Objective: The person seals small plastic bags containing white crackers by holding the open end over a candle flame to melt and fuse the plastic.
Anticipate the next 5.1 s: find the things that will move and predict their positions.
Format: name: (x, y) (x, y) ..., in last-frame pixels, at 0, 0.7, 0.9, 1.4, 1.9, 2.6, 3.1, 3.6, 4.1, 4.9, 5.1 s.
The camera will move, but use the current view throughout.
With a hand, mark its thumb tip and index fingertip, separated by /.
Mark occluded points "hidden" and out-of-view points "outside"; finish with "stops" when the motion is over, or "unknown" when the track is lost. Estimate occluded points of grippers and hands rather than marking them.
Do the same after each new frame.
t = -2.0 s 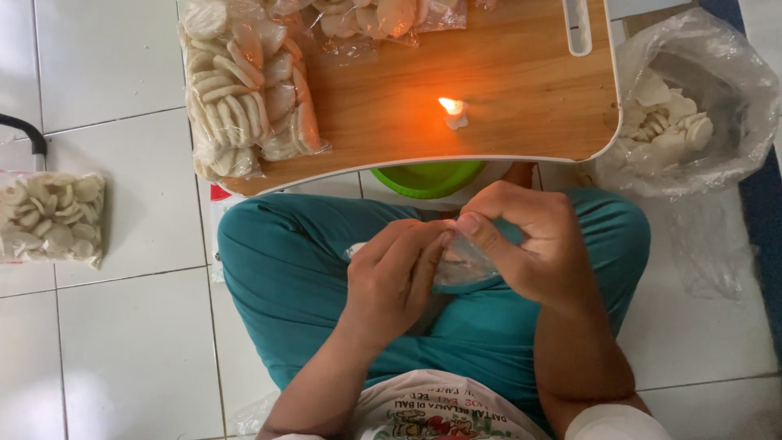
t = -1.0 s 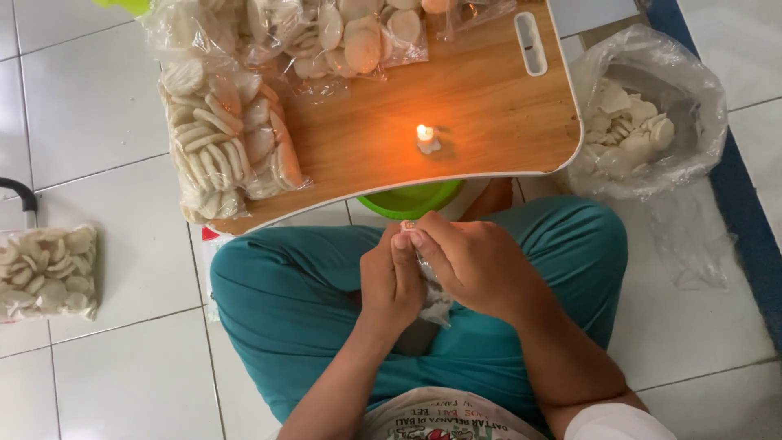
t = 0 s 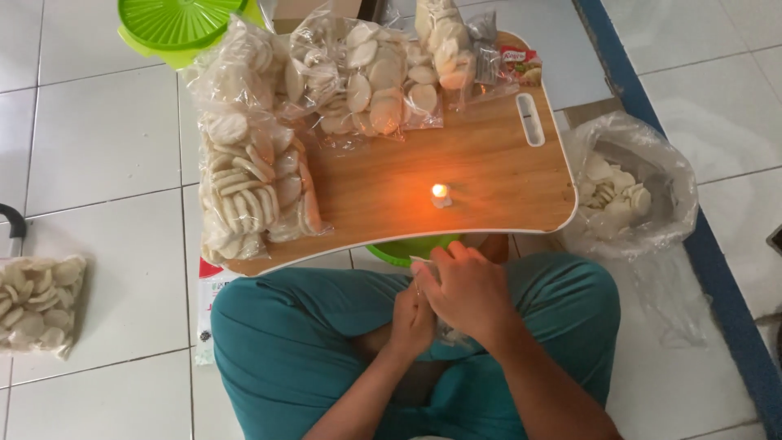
small plastic bag of grey crackers: (450, 328) (449, 329) (447, 335) (524, 309) (540, 141) (506, 142) (504, 133) (510, 138) stops
small plastic bag of grey crackers: (483, 51) (483, 51) (483, 51) (483, 51) (483, 51) (483, 51) (483, 51) (483, 51) (490, 56) (484, 431) outside
left hand: (418, 287)/(443, 284) (413, 290)/(443, 283) (424, 295)/(446, 302) (442, 307)/(458, 331) (451, 317)/(454, 345) (453, 312)/(449, 345) (455, 310)/(451, 342) (456, 305)/(455, 341) (453, 305)/(456, 338) (424, 338)/(434, 328) outside/(450, 423)
right hand: (420, 271)/(440, 272) (411, 269)/(434, 282) (412, 279)/(442, 294) (566, 273)/(566, 269) (604, 110)/(583, 119) (522, 127)/(559, 106) (523, 126)/(555, 111) (507, 106)/(533, 96) (516, 39)/(518, 41) (478, 431)/(475, 407) outside/(446, 422)

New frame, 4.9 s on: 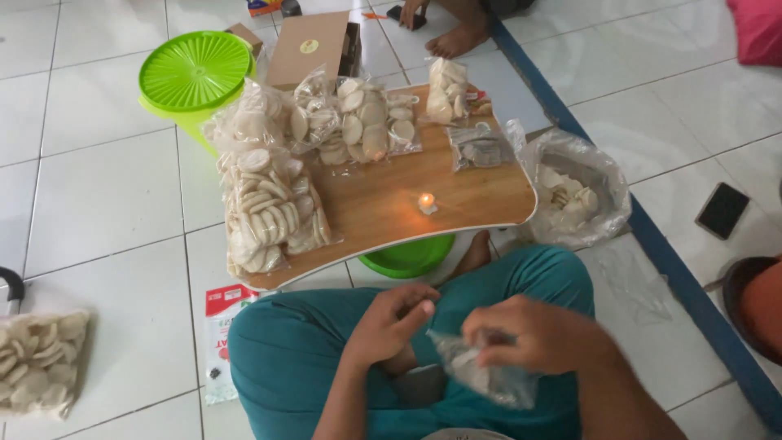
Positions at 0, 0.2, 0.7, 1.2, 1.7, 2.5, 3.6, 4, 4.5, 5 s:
small plastic bag of grey crackers: (489, 369) (459, 391) (449, 325) (403, 307) (399, 312) (420, 293) (404, 299) (434, 242) (417, 260) (418, 248)
left hand: (426, 310)/(434, 302) (466, 402)/(459, 374) (440, 316)/(439, 319) (382, 300)/(393, 301) (385, 306)/(385, 293) (397, 279)/(385, 275) (376, 288)/(376, 287) (397, 208)/(404, 210) (384, 223)/(389, 225) (380, 217)/(390, 221)
right hand: (483, 366)/(477, 348) (462, 390)/(456, 370) (454, 345)/(447, 308) (429, 300)/(421, 301) (421, 292)/(414, 282) (443, 292)/(442, 284) (427, 278)/(431, 280) (468, 204)/(465, 208) (431, 228)/(431, 228) (431, 209)/(430, 211)

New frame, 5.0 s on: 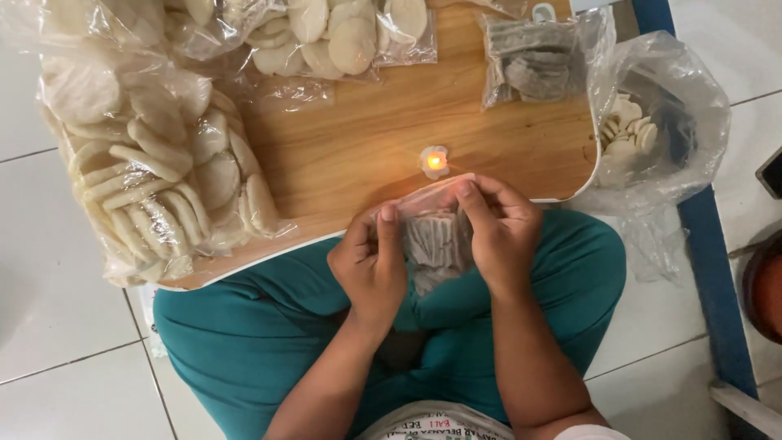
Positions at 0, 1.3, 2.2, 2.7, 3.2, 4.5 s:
small plastic bag of grey crackers: (434, 236) (420, 237) (478, 218) (465, 223) (408, 247) (417, 335)
left hand: (384, 205)/(399, 207) (376, 203)/(382, 233) (442, 179)/(449, 229) (422, 186)/(435, 221) (356, 209)/(381, 221) (402, 338)/(405, 326)
right hand: (464, 186)/(460, 184) (453, 174)/(452, 171) (519, 164)/(518, 171) (511, 170)/(508, 179) (449, 185)/(445, 192) (438, 323)/(440, 323)

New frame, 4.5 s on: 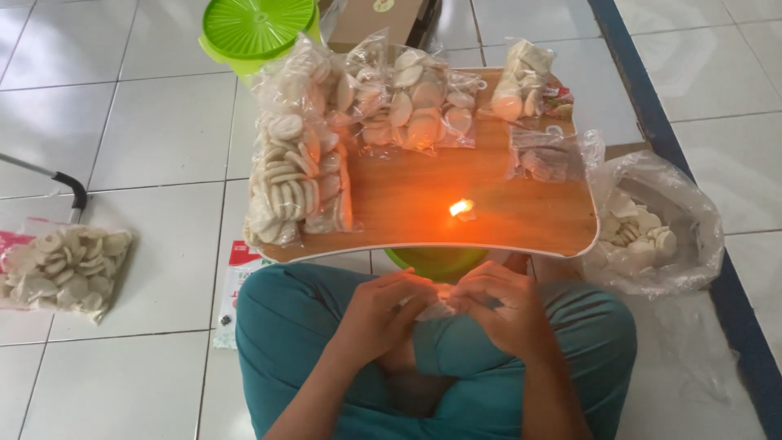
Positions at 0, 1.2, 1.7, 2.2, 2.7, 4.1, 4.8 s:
small plastic bag of grey crackers: (437, 306) (402, 322) (470, 320) (447, 344) (416, 321) (468, 255) (520, 253)
left hand: (427, 303)/(430, 297) (384, 282)/(391, 285) (462, 304)/(459, 301) (425, 328)/(422, 327) (396, 298)/(402, 291) (437, 218)/(454, 229) (500, 223)/(507, 245)
right hand: (454, 303)/(455, 300) (416, 320)/(421, 326) (485, 317)/(489, 318) (466, 336)/(466, 331) (434, 305)/(436, 311) (499, 242)/(478, 252) (556, 235)/(535, 245)

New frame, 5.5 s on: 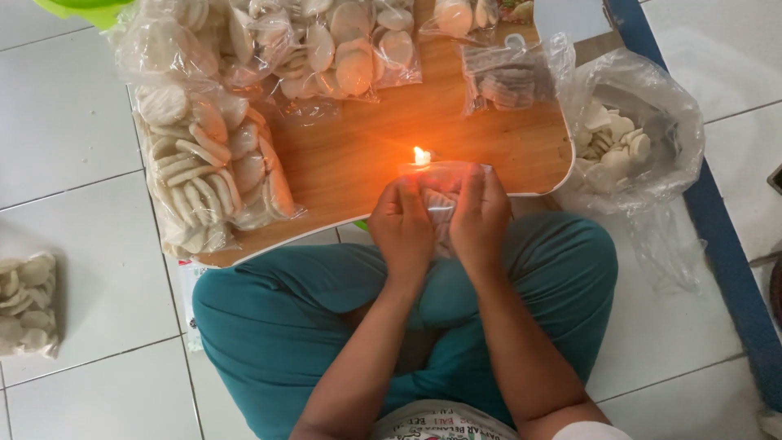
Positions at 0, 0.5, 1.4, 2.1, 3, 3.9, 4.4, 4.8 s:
small plastic bag of grey crackers: (441, 205) (408, 213) (424, 212) (422, 223) (407, 215) (443, 257) (385, 365) (395, 314)
left hand: (407, 182)/(427, 194) (373, 185)/(390, 192) (386, 185)/(406, 200) (381, 193)/(399, 212) (360, 185)/(385, 208) (394, 214)/(413, 244) (388, 295)/(398, 283) (387, 300)/(393, 282)
right hand: (476, 165)/(454, 192) (432, 168)/(417, 193) (452, 162)/(443, 186) (452, 187)/(450, 219) (445, 171)/(440, 205) (480, 225)/(472, 241) (385, 332)/(382, 334) (393, 294)/(390, 300)

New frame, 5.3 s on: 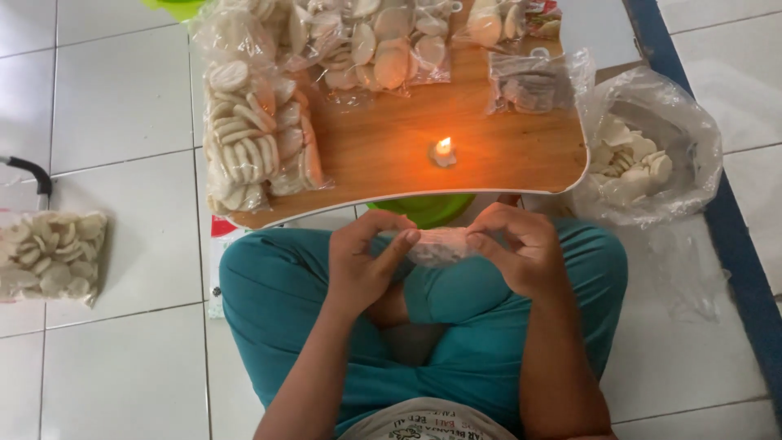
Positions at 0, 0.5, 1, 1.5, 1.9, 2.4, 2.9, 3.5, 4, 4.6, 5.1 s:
small plastic bag of grey crackers: (440, 247) (469, 225) (460, 203) (459, 195) (445, 195) (410, 210) (410, 206) (462, 215) (418, 222) (408, 278) (501, 216)
left hand: (418, 235)/(414, 227) (430, 190)/(451, 222) (430, 165)/(440, 204) (434, 155)/(438, 193) (414, 152)/(422, 187) (373, 163)/(390, 198) (374, 156)/(388, 194) (431, 166)/(435, 202) (379, 176)/(395, 206) (386, 225)/(402, 246) (431, 249)/(447, 260)
right hand: (469, 238)/(469, 238) (485, 190)/(481, 186) (489, 173)/(479, 198) (493, 166)/(476, 185) (473, 160)/(466, 174) (434, 170)/(435, 190) (437, 172)/(434, 181) (493, 173)/(484, 182) (442, 178)/(439, 191) (406, 227)/(408, 234) (561, 187)/(559, 174)

